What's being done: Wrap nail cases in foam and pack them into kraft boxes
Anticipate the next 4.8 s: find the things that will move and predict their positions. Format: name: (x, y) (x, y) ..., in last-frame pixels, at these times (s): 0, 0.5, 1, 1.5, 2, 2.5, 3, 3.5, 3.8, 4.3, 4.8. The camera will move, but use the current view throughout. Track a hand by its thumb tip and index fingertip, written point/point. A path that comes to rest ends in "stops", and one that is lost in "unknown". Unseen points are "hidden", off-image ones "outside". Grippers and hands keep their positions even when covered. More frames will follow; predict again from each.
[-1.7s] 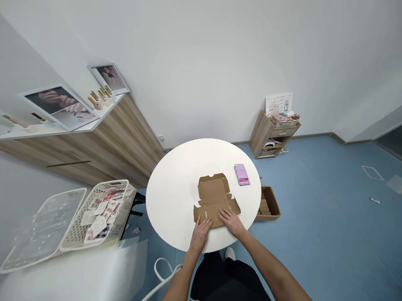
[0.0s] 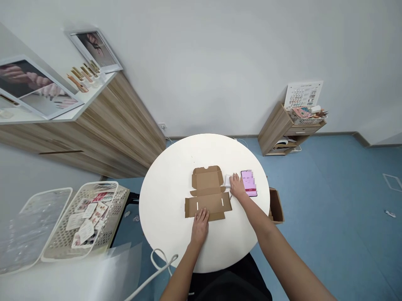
kraft cardboard mailer box: (208, 194) (210, 198) (209, 204) stops
left hand: (203, 221)/(210, 211) (207, 223)/(211, 220) (214, 224)/(219, 221) (213, 227)/(219, 225) (212, 222)/(215, 225) (213, 221)/(210, 198) (213, 223)/(210, 201) (214, 224)/(211, 202) (215, 226)/(210, 203) (218, 224)/(210, 203) (219, 225)/(211, 203)
right hand: (234, 187)/(230, 178) (221, 221)/(220, 221) (220, 220)/(220, 222) (224, 196)/(226, 192) (221, 196)/(221, 196) (222, 198)/(222, 200) (222, 208)/(220, 204) (233, 208)/(230, 214) (224, 210)/(225, 218) (219, 216)/(225, 212) (221, 214)/(222, 213)

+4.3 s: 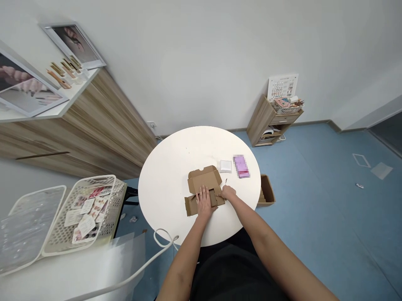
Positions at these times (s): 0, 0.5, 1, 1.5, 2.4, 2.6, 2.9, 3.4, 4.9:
left hand: (217, 205)/(208, 186) (218, 205)/(208, 186) (217, 205)/(210, 186) (206, 203)/(203, 190) (195, 199)/(194, 187) (200, 196)/(195, 186) (203, 193)/(202, 191) (205, 196)/(201, 192) (201, 197)/(200, 194)
right hand: (217, 197)/(222, 193) (219, 195)/(220, 194) (215, 208)/(210, 188) (217, 204)/(211, 187) (223, 204)/(216, 186) (222, 203)/(216, 186) (222, 206)/(216, 186) (216, 209)/(217, 187) (215, 206)/(213, 185)

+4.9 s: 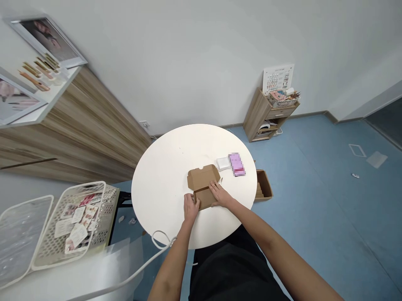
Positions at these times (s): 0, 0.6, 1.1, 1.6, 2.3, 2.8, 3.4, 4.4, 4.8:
kraft cardboard mailer box: (204, 186) (198, 179) (197, 179) (198, 179) (215, 182) (217, 180) (216, 182) (220, 191) (221, 198)
white foam-wrapped nail case: (223, 163) (223, 163) (221, 169) (222, 171) (217, 194) (219, 192) (219, 192) hidden hidden
left hand: (196, 199)/(195, 196) (199, 199)/(195, 183) (197, 199)/(193, 182) (199, 198)/(195, 182) (214, 202)/(212, 185) (212, 201)/(214, 184) (199, 180)/(192, 175) (209, 200)/(211, 190) (212, 213)/(212, 197)
right hand: (211, 207)/(208, 186) (215, 172)/(212, 165) (222, 170)/(215, 161) (225, 171)/(223, 168) (219, 193)/(222, 185) (231, 178)/(233, 177) (228, 169)/(228, 169) (237, 194)/(230, 184) (238, 210)/(232, 193)

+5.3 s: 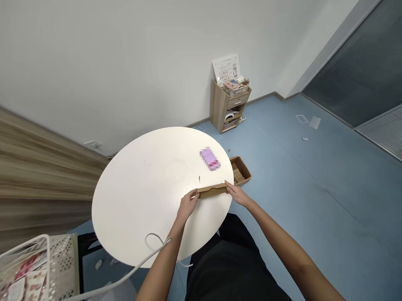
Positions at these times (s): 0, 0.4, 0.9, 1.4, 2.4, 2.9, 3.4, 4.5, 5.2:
kraft cardboard mailer box: (212, 190) (211, 187) (213, 187) (212, 188) (211, 186) (211, 186) (212, 188) (217, 186) (259, 176)
left hand: (197, 194)/(198, 189) (198, 190)/(199, 184) (197, 191)/(200, 183) (197, 187)/(201, 187) (200, 184)/(201, 185) (200, 182)/(201, 183) (198, 193)/(199, 185) (215, 192)/(218, 186) (259, 178)/(255, 172)
right hand: (227, 188)/(224, 180) (226, 185)/(223, 178) (226, 186)/(222, 179) (225, 186)/(221, 181) (223, 185)/(220, 179) (223, 185)/(221, 179) (227, 190)/(221, 178) (232, 197)/(233, 180) (275, 173)/(270, 167)

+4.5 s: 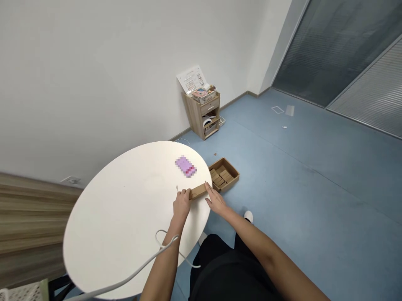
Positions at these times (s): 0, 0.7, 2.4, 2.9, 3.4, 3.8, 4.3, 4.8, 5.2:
kraft cardboard mailer box: (198, 191) (242, 172) (223, 171) (222, 171) (222, 171) (222, 171) (222, 171) hidden hidden
left hand: (191, 198)/(193, 192) (239, 174)/(234, 170) (228, 173)/(225, 170) (219, 163)/(217, 161) unknown
right hand: (209, 199)/(206, 182) (251, 166)/(246, 161) (226, 169)/(224, 166) (238, 167)/(235, 168) (254, 179)/(250, 178) (229, 197)/(226, 195) (204, 217)/(195, 209) (185, 219)/(186, 221) (113, 271)/(118, 270)

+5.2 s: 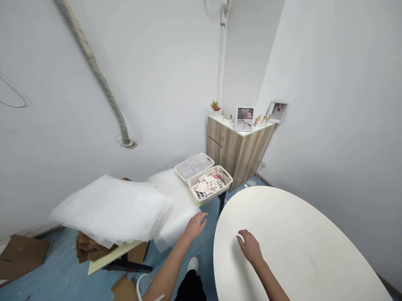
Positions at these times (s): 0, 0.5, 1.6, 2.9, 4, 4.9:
clear hinged plastic nail case: hidden hidden (199, 155) (275, 261) (265, 254) (265, 254)
left hand: (205, 220)/(209, 215) (189, 171)/(188, 165) (204, 160)/(204, 158) (259, 248)/(258, 243) (205, 194)/(205, 189) (210, 180)/(212, 179)
right hand: (240, 236)/(238, 235) (201, 172)/(202, 171) (206, 165)/(206, 161) (289, 282)/(285, 282) (222, 178)/(222, 178) (219, 178)/(216, 176)

